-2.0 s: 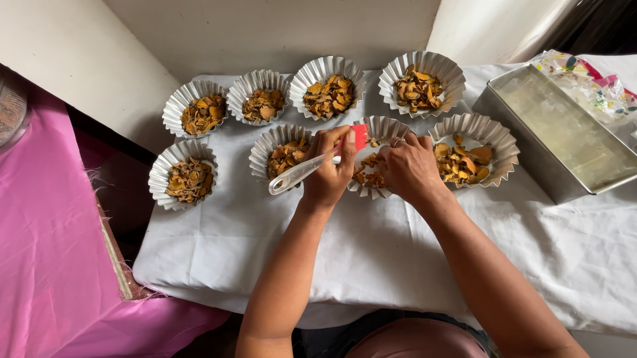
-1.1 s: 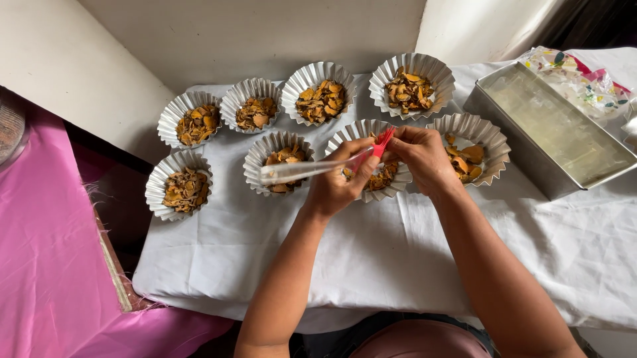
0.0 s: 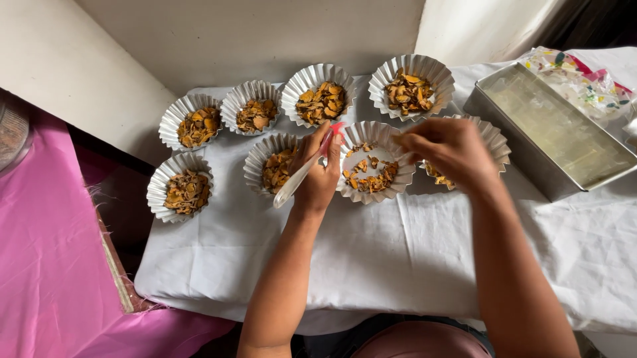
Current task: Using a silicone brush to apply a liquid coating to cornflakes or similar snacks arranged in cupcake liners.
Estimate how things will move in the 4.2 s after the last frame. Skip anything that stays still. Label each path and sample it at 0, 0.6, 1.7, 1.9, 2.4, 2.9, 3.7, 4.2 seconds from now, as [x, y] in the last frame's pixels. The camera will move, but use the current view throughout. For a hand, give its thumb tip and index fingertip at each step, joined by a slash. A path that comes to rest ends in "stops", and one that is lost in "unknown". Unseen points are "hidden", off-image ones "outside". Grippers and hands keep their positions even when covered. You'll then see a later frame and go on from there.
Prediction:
red silicone brush with clear handle: [314, 161] [316, 162] [325, 169] [328, 167] [325, 165] [320, 162] [293, 150] [314, 161]
left hand: [337, 136]/[328, 122] [348, 138]/[339, 122] [353, 144]/[346, 127] [366, 152]/[361, 134] [351, 146]/[345, 129] [348, 141]/[343, 128] [332, 134]/[331, 124] [361, 149]/[353, 132]
right hand: [404, 138]/[403, 140] [374, 165]/[385, 165] [381, 157]/[386, 141] [379, 157]/[385, 142] [439, 147]/[438, 141] [377, 180]/[371, 172] [377, 149]/[377, 147] [378, 148]/[376, 143]

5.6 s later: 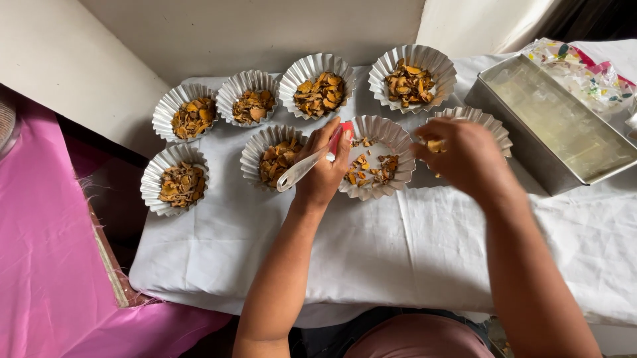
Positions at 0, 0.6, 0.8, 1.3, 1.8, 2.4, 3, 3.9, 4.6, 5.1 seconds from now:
red silicone brush with clear handle: [317, 155] [318, 155] [305, 151] [303, 163] [326, 157] [322, 154] [318, 157] [297, 156] stops
pinch of dried orange flakes: hidden hidden [366, 142] [380, 135] [390, 140] hidden hidden hidden hidden hidden
left hand: [347, 132]/[340, 118] [347, 131]/[339, 117] [345, 133]/[338, 118] [345, 132]/[334, 113] [372, 145]/[364, 128] [351, 138]/[343, 119] [352, 133]/[343, 119] [346, 135]/[338, 120] [337, 128]/[327, 112] [344, 136]/[339, 120]
right hand: [414, 151]/[416, 135] [366, 166]/[370, 165] [373, 152]/[369, 143] [383, 135]/[383, 128] [379, 141]/[378, 132] [440, 141]/[440, 134] [381, 175]/[387, 176] [395, 145]/[390, 142] [371, 185]/[368, 182] [384, 146]/[380, 141]

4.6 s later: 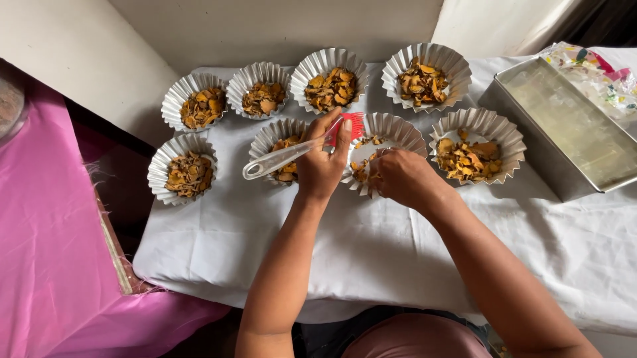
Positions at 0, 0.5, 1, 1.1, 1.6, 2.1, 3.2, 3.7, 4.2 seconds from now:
red silicone brush with clear handle: [306, 148] [306, 148] [318, 148] [322, 148] [307, 144] [307, 145] [321, 163] [327, 161] [328, 164]
pinch of dried orange flakes: hidden hidden hidden hidden hidden hidden [405, 135] [460, 141] hidden
left hand: [350, 124]/[341, 108] [358, 132]/[352, 116] [370, 137]/[363, 121] [368, 134]/[361, 119] [351, 128]/[344, 111] [351, 125]/[342, 111] [365, 135]/[356, 116] [365, 137]/[357, 117] [367, 132]/[360, 118]
right hand: [379, 183]/[376, 180] [396, 144]/[391, 140] [394, 141]/[393, 132] [398, 136]/[397, 128] [446, 153]/[450, 148] [367, 182]/[363, 172] [410, 140]/[408, 134] [459, 146]/[469, 157] [390, 170]/[392, 172]

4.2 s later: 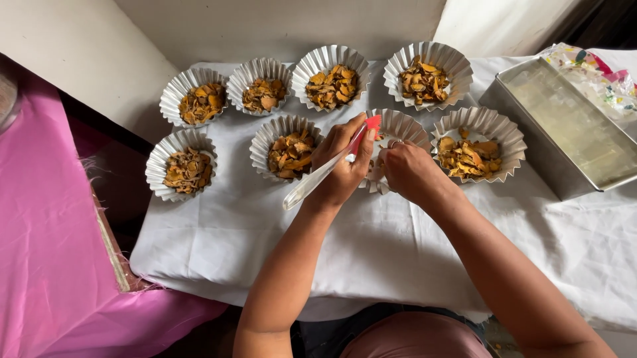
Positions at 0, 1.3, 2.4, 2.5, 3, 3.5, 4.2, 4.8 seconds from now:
red silicone brush with clear handle: [333, 161] [317, 140] [314, 136] [313, 137] [319, 135] [321, 135] [327, 138] [354, 144]
left hand: [373, 129]/[366, 114] [362, 128]/[357, 111] [360, 124]/[353, 111] [360, 125]/[353, 113] [365, 129]/[363, 116] [365, 128]/[362, 117] [373, 135]/[370, 120] [387, 163]/[384, 157]
right hand: [392, 169]/[394, 170] [480, 148]/[474, 145] [390, 166]/[388, 160] [392, 163]/[390, 157] [411, 134]/[407, 124] [404, 137]/[401, 127] [480, 142]/[479, 134] [461, 135]/[458, 134]

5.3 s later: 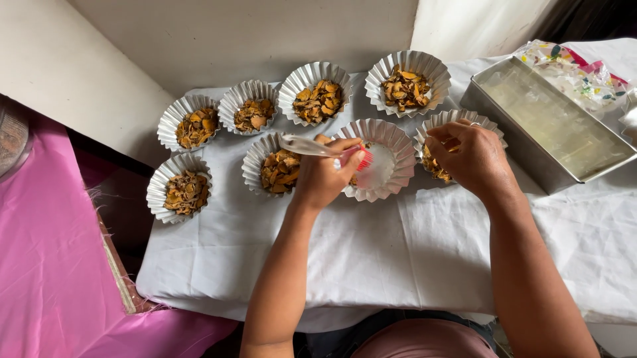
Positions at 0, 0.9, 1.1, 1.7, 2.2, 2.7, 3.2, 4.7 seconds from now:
red silicone brush with clear handle: [329, 151] [293, 149] [281, 150] [283, 151] [284, 152] [297, 148] [293, 149] [303, 142]
left hand: [364, 157]/[361, 144] [336, 135]/[334, 123] [324, 128]/[316, 115] [325, 130]/[317, 116] [324, 130]/[317, 117] [346, 138]/[345, 125] [344, 137]/[342, 126] [332, 129]/[328, 124]
right hand: [430, 145]/[431, 135] [380, 161]/[377, 146] [355, 164]/[355, 143] [346, 162]/[350, 147] [361, 164]/[364, 166] [384, 136]/[380, 129] [399, 129]/[396, 121] [342, 174]/[345, 157]

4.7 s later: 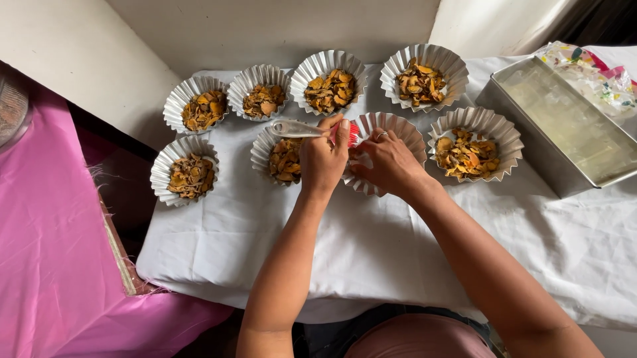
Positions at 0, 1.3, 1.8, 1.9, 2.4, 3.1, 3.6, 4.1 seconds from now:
left hand: [347, 121]/[342, 115] [351, 121]/[350, 114] [346, 133]/[348, 133] [344, 132]/[345, 136] [341, 125]/[338, 121] [340, 125]/[336, 121] [346, 125]/[345, 121] [341, 124]/[338, 118]
right hand: [352, 168]/[356, 151] [385, 132]/[384, 122] [480, 149]/[477, 135] [478, 141]/[479, 134] [373, 167]/[370, 165] [345, 166]/[349, 163] [377, 148]/[381, 150] [372, 158]/[385, 170]

